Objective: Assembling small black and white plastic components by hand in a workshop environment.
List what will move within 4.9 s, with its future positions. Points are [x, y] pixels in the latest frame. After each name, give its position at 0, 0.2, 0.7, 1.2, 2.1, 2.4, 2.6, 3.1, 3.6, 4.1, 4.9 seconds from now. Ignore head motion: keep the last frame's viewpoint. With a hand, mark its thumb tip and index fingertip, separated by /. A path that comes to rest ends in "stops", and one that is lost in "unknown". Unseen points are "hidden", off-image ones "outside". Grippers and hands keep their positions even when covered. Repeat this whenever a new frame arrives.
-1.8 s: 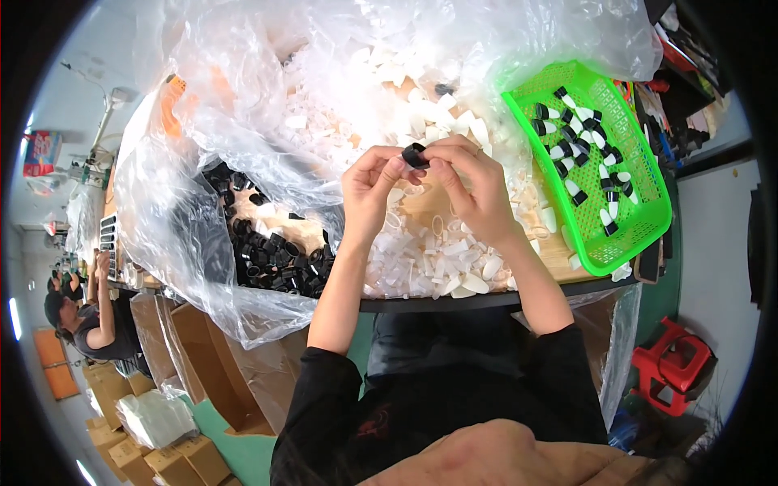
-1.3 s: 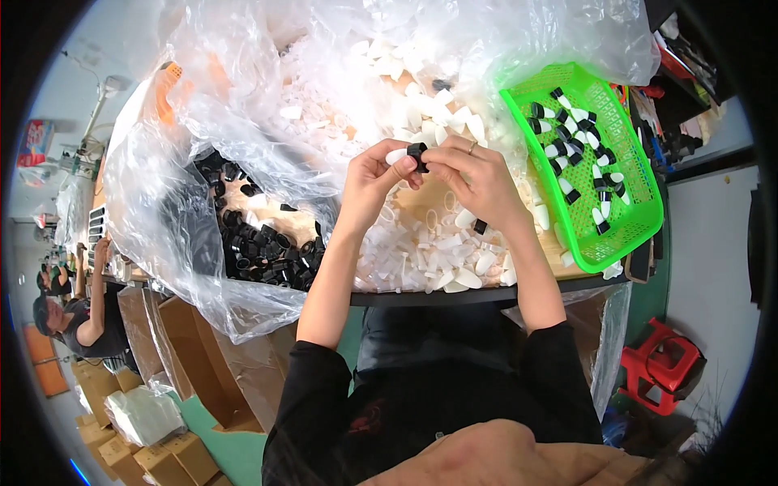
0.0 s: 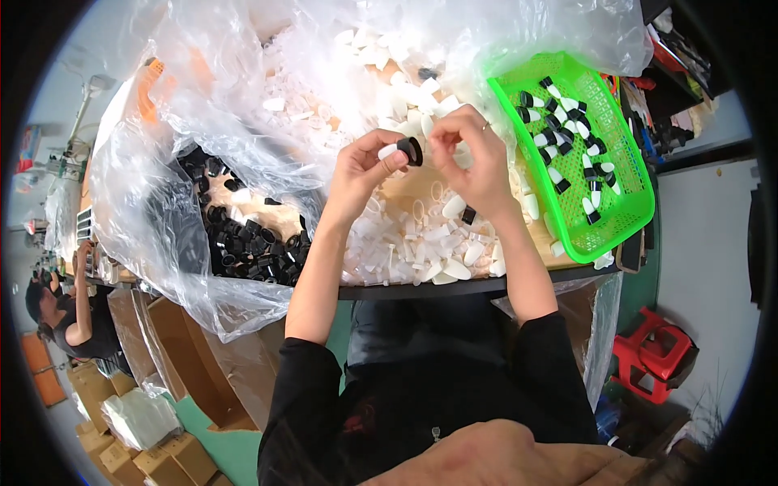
black collar with white tip: [405, 151] [383, 131] [369, 120] [371, 125] [405, 146] [380, 125] [373, 123] [405, 138] [413, 137] [409, 141] hidden
left hand: [403, 155]/[405, 144] [377, 137]/[382, 129] [359, 130]/[363, 122] [367, 136]/[362, 116] [406, 160]/[406, 134] [382, 140]/[378, 119] [375, 134]/[369, 113] [402, 153]/[402, 127] [407, 147]/[411, 128] [399, 150]/[404, 132] [268, 189]/[267, 189]
right hand: [430, 145]/[431, 139] [415, 177]/[410, 170] [390, 182]/[383, 173] [408, 198]/[407, 192] [421, 153]/[416, 148] [428, 149]/[426, 142] [419, 162]/[422, 159] [427, 137]/[420, 128] [415, 141]/[416, 127] [411, 145]/[413, 134] [447, 125]/[449, 116]

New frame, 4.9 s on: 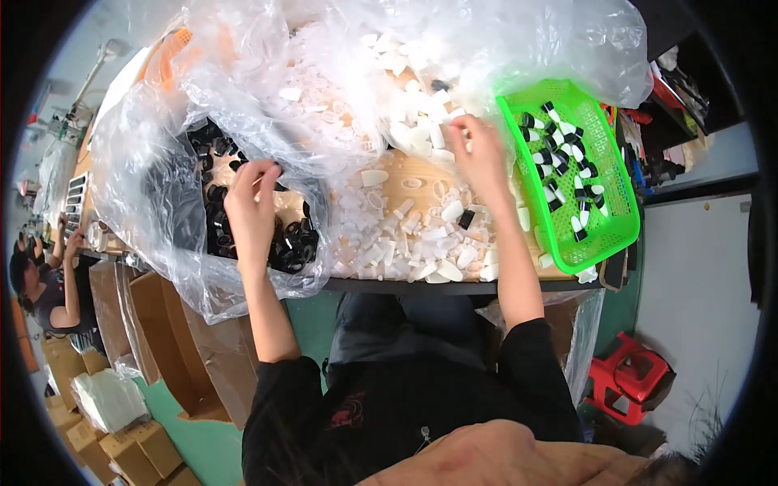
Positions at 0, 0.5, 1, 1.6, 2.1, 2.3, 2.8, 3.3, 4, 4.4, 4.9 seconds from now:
black oval plastic collar: [275, 169] [409, 139] [407, 135] [412, 138] [419, 134] [419, 135] [417, 136] [418, 139] [418, 137] [421, 133] [384, 126]
white tapered tip: [452, 134] [439, 130] [429, 141] [427, 140] [432, 138] [430, 139] [407, 142] [399, 140] [399, 139] [403, 138] [382, 126]
left hand: [275, 173]/[274, 173] [399, 129]/[411, 121] [401, 133]/[414, 119] [406, 140]/[421, 122] [403, 136]/[409, 119] [401, 136]/[405, 126] [397, 137]/[400, 138] [386, 135]/[390, 136] [401, 140]/[402, 139] [398, 138]/[397, 143] [387, 139]/[384, 118]
right hand: [452, 135]/[454, 126] [443, 136]/[452, 123] [428, 145]/[437, 135] [422, 146]/[429, 136] [414, 149]/[436, 124] [418, 150]/[445, 125] [421, 151]/[449, 126] [421, 153]/[443, 134] [421, 149]/[421, 139] [423, 145]/[422, 134] [414, 186]/[404, 180]

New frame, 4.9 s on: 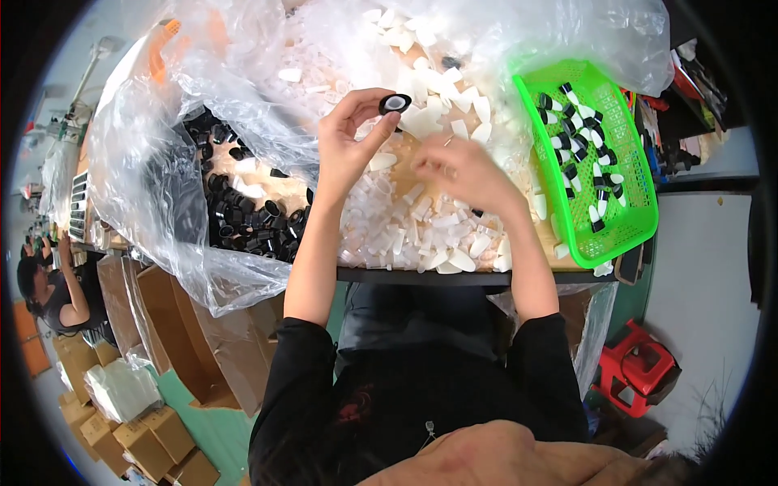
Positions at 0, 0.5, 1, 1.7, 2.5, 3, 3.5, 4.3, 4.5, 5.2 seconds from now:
black oval plastic collar: [395, 104] [426, 121] [426, 126] [407, 104] [434, 124] [420, 112] [433, 126] [427, 122] [427, 124] [428, 116]
white tapered tip: [394, 104] [426, 121] [418, 114] [406, 105] [433, 143] [420, 113] [432, 126] hidden hidden [417, 120]
translucent plastic insert: hidden [452, 118] [433, 125] hidden hidden hidden hidden hidden hidden hidden
left hand: [399, 119]/[395, 96] [420, 133]/[419, 109] [426, 139]/[425, 115] [402, 114]/[398, 92] [430, 129]/[429, 117] [421, 122]/[408, 93] [428, 136]/[428, 112] [414, 127]/[417, 122] [412, 129]/[418, 123] [410, 122]/[416, 113]
right hand: [428, 169]/[417, 162] [456, 133]/[456, 124] [448, 132]/[448, 124] [430, 165]/[425, 160] [470, 108]/[463, 105] [446, 135]/[441, 137] [453, 132]/[448, 124] [439, 137]/[446, 116] [440, 137]/[444, 117] [444, 133]/[442, 116]

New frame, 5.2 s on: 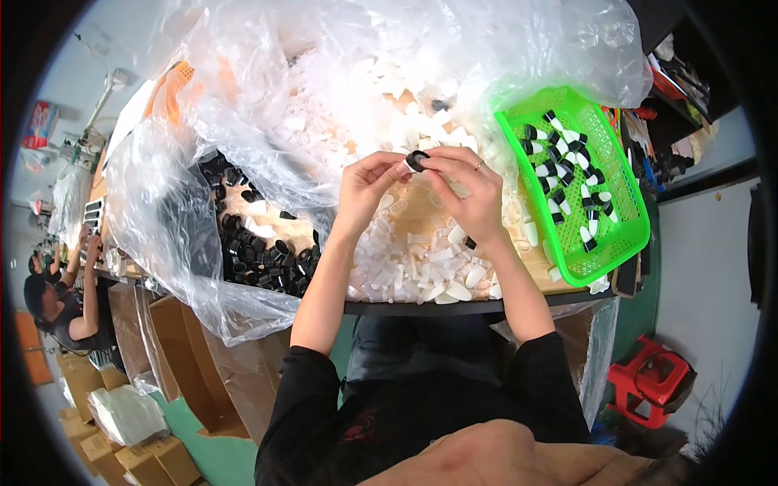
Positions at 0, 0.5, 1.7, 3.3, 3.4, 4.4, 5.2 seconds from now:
black oval plastic collar: [417, 160] [380, 143] [414, 159] [398, 148] [398, 148] hidden [573, 154]
white tapered tip: [407, 165] [380, 141] hidden hidden hidden hidden hidden
left hand: [401, 167]/[407, 158] [378, 148]/[379, 135] [410, 166]/[415, 152] [392, 148]/[394, 143] [394, 148]/[395, 143] [433, 163]/[431, 156] [280, 158]/[286, 147]
right hand: [431, 175]/[428, 160] [413, 202]/[406, 196] [429, 168]/[420, 166] [404, 222]/[396, 215] [406, 217]/[399, 211] [445, 158]/[439, 145] [557, 135]/[558, 123]

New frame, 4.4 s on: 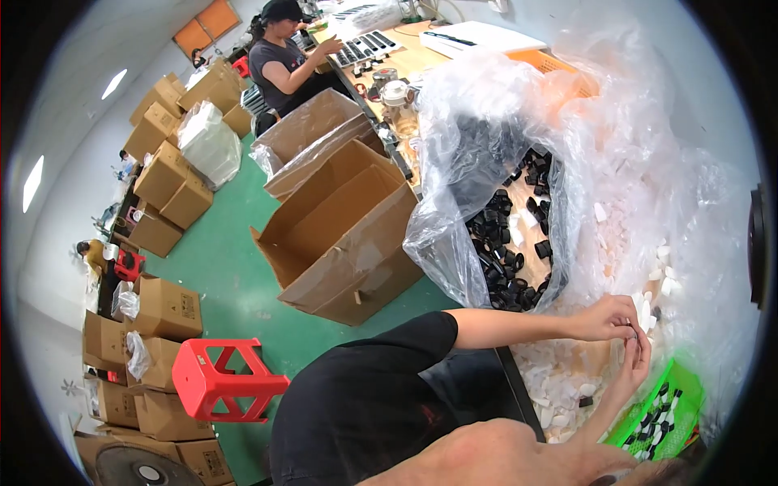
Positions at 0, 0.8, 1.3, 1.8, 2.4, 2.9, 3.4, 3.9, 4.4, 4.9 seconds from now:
black oval plastic collar: hidden hidden hidden hidden [590, 271] [630, 310] [630, 321] [633, 329] [627, 330] [627, 333]
left hand: [631, 335]/[633, 330] [567, 212]/[575, 211] [510, 139]/[497, 121] [528, 229]/[535, 215] [587, 279]/[600, 267] [625, 306]/[635, 301] [623, 322]/[637, 317] [624, 315]/[634, 306] [623, 316]/[625, 318] [623, 317]/[624, 318]
right hand: [631, 340]/[636, 328] [677, 399]/[684, 394] [674, 385]/[680, 381] [656, 371]/[661, 366] [622, 344]/[624, 340] [635, 337]/[643, 337] [629, 336]/[639, 338] stops

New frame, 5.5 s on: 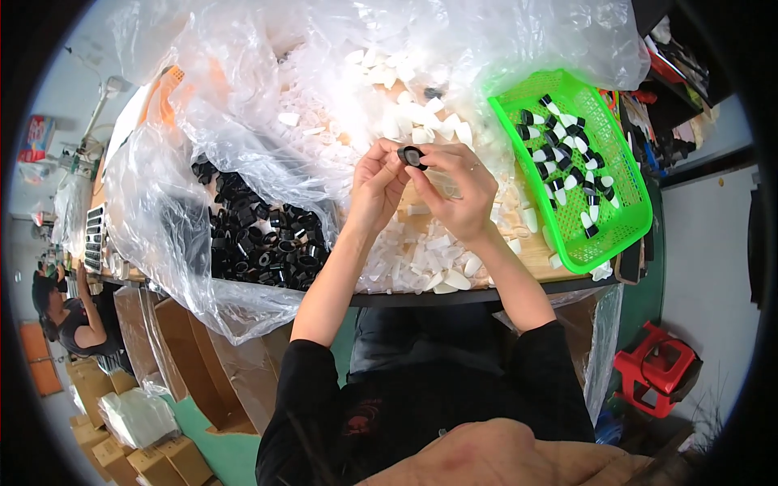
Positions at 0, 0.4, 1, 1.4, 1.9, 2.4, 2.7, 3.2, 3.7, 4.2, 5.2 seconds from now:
black oval plastic collar: [412, 157] [420, 141] [408, 151] [399, 144] [411, 152] [410, 153] [402, 147] [373, 128] [390, 137] [396, 137] [409, 148]
white tapered tip: [412, 157] [403, 150] [400, 146] [398, 144] [394, 158] [393, 161] [390, 154] [372, 128] [389, 137] [395, 137] hidden
left hand: [395, 154]/[400, 153] [395, 149]/[410, 150] [406, 152]/[411, 149] [400, 155]/[392, 132] [411, 163]/[408, 143] [413, 163]/[408, 143] [404, 157]/[400, 136] [375, 138]/[368, 119] [392, 147]/[387, 127] [394, 148]/[391, 129] [405, 150]/[410, 138]
right hand: [414, 169]/[426, 158] [429, 148]/[425, 140] [424, 153]/[417, 147] [418, 210]/[412, 205] [436, 154]/[434, 147] [426, 160]/[420, 154] [422, 160]/[414, 151] [389, 206]/[376, 201] [477, 197]/[471, 194] [425, 176]/[421, 171] [419, 152]/[417, 142]

